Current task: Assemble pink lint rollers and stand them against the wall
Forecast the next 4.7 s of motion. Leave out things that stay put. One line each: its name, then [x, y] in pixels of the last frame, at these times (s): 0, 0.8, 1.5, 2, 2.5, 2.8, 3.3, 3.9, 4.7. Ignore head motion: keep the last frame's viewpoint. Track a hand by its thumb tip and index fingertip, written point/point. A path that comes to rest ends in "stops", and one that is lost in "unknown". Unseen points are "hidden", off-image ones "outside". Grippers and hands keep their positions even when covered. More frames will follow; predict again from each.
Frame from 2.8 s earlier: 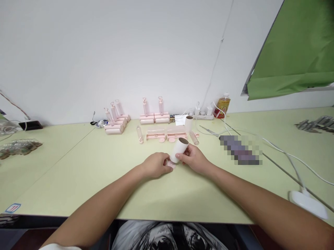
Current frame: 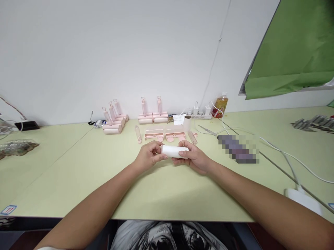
white adhesive paper roll: [175, 151] [175, 157] [176, 152] [178, 148] [181, 152] [182, 152] [175, 152] [171, 148] [170, 150]
round pink end cap: [161, 149] [165, 148] [169, 146] hidden hidden hidden hidden hidden hidden
round pink end cap: [161, 140] [161, 140] [161, 140] [160, 145] [159, 150] [156, 151] [157, 150] [156, 147] [156, 147]
left hand: [167, 156]/[157, 155] [167, 154]/[159, 152] [171, 157]/[170, 143] [166, 153]/[163, 139] [161, 153]/[158, 151] [159, 153]/[157, 153] [160, 151]/[155, 154] [162, 148]/[150, 151] [163, 150]/[153, 152]
right hand: [178, 153]/[181, 148] [176, 167]/[172, 154] [175, 160]/[173, 146] [175, 154]/[175, 144] [175, 152]/[177, 149] [177, 150]/[179, 139] [180, 145]/[189, 148] [181, 145]/[187, 154] [179, 147]/[179, 153]

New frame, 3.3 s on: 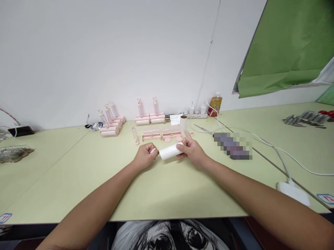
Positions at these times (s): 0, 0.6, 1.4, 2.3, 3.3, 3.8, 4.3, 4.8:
white adhesive paper roll: [172, 151] [168, 148] [167, 150] [173, 142] [173, 147] stops
round pink end cap: [154, 151] [152, 148] [153, 148] [159, 140] [161, 150] [161, 151] stops
pink roller housing: [151, 137] [151, 137] [151, 137] [151, 137] [152, 137] [152, 140] [153, 146] [155, 147]
left hand: [157, 151]/[152, 155] [159, 149]/[148, 152] [160, 151]/[150, 153] [154, 147]/[144, 133] [149, 146]/[146, 139] [150, 147]/[148, 142] [153, 142]/[149, 146] [156, 150]/[157, 148]
right hand: [176, 145]/[185, 147] [177, 145]/[183, 153] [176, 147]/[176, 152] [181, 140]/[179, 142] [179, 140]/[186, 145] stops

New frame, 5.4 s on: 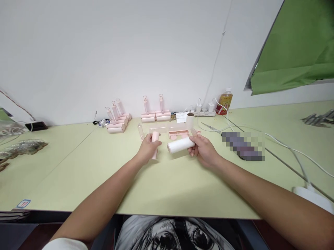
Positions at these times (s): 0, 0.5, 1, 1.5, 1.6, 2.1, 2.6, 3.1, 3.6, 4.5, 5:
white adhesive paper roll: [181, 145] [176, 154] [174, 160] [175, 159] [176, 157] [179, 159] [175, 165] [179, 160] [180, 162] [182, 167] [184, 169]
round pink end cap: [169, 148] [165, 160] hidden hidden hidden hidden hidden hidden hidden hidden hidden
pink roller housing: [155, 145] [159, 152] [165, 156] [167, 156] [168, 154] [171, 152] [171, 157] [177, 154] [178, 152] [179, 175] [181, 179]
left hand: [160, 143]/[159, 137] [164, 140]/[165, 140] [169, 142]/[168, 146] [171, 142]/[170, 146] [171, 143]/[170, 145] [174, 151]/[174, 143] [173, 155]/[175, 150] [180, 157]/[177, 149] [182, 162]/[178, 149] [176, 155]/[179, 154] [177, 156]/[175, 164]
right hand: [189, 138]/[191, 140] [182, 142]/[186, 146] [178, 145]/[182, 149] [180, 143]/[178, 146] [181, 143]/[175, 148] [183, 148]/[169, 153] [181, 146]/[165, 160] [179, 153]/[175, 155] [180, 146]/[179, 150] [178, 170]/[173, 142] [180, 175]/[171, 145]

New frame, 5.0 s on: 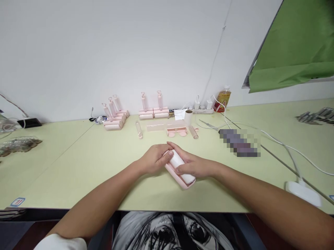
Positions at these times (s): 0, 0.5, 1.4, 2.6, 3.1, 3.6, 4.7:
white adhesive paper roll: [181, 166] [176, 166] [175, 151] [177, 147] stops
pink roller housing: [178, 175] [173, 173] [173, 161] [177, 157] stops
translucent handle with pink loop: [139, 130] [139, 130] [139, 130] [139, 129] [162, 139] [168, 144] [171, 154]
left hand: [175, 153]/[172, 160] [163, 136]/[166, 145] [169, 147]/[167, 149] [145, 132]/[138, 128] [161, 146]/[158, 145] [166, 149]/[159, 145] [165, 136]/[160, 145]
right hand: [177, 171]/[169, 142] [173, 172]/[163, 144] [171, 156]/[170, 139] [178, 150]/[176, 142] [178, 146]/[179, 133] [182, 139]/[183, 144] [175, 160]/[169, 151]

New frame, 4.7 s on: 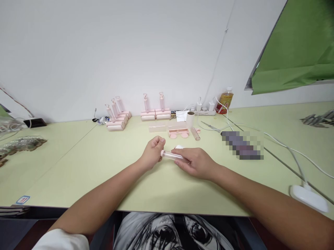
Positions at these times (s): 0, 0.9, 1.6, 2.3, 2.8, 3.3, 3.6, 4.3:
white adhesive paper roll: [180, 147] [180, 147] [180, 147] [180, 147] [183, 150] [200, 135] [199, 136] [198, 138]
pink roller housing: [178, 160] [178, 160] [178, 160] [178, 160] [183, 159] [193, 137] [192, 137] [191, 140]
translucent handle with pink loop: [173, 156] [171, 160] [170, 158] [181, 147] [169, 135] [174, 143] [174, 143] [174, 146]
left hand: [167, 137]/[162, 146] [166, 140]/[165, 148] [166, 142]/[166, 149] [172, 149]/[171, 144] [166, 143]/[162, 143] [168, 149]/[165, 152] [167, 147]/[162, 157] [167, 150]/[161, 158]
right hand: [176, 161]/[171, 152] [172, 165]/[173, 160] [171, 164]/[176, 168] [188, 133]/[178, 144] [181, 156]/[178, 141] [195, 134]/[193, 130] [194, 135]/[193, 130] [191, 137]/[189, 130]

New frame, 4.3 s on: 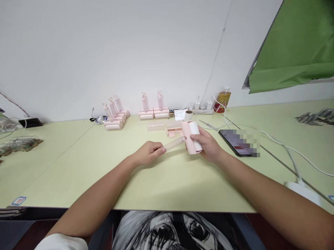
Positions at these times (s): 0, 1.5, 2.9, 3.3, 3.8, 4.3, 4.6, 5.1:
white adhesive paper roll: [196, 136] [185, 141] [171, 129] [175, 130] [170, 137] [167, 140] stops
pink roller housing: [189, 138] [180, 146] [173, 137] [178, 136] [173, 143] [173, 144] stops
translucent handle with pink loop: [172, 144] [170, 149] [180, 154] [190, 155] [188, 159] [188, 161] [189, 162] [190, 163]
translucent roller cover: [156, 127] [156, 127] [156, 127] [158, 127] [155, 125] [162, 133] [164, 135] [166, 138]
left hand: [165, 149]/[159, 157] [167, 151]/[167, 149] [177, 149]/[177, 151] [156, 130]/[156, 125] [156, 128]/[154, 127] [161, 137]/[163, 132] [162, 139]/[164, 136] [164, 141]/[162, 141]
right hand: [190, 135]/[187, 128] [178, 145]/[179, 136] [174, 147]/[169, 146] [178, 142]/[179, 144] [174, 147]/[178, 151] [174, 149]/[178, 153] [174, 150]/[178, 154] [175, 150]/[178, 155]

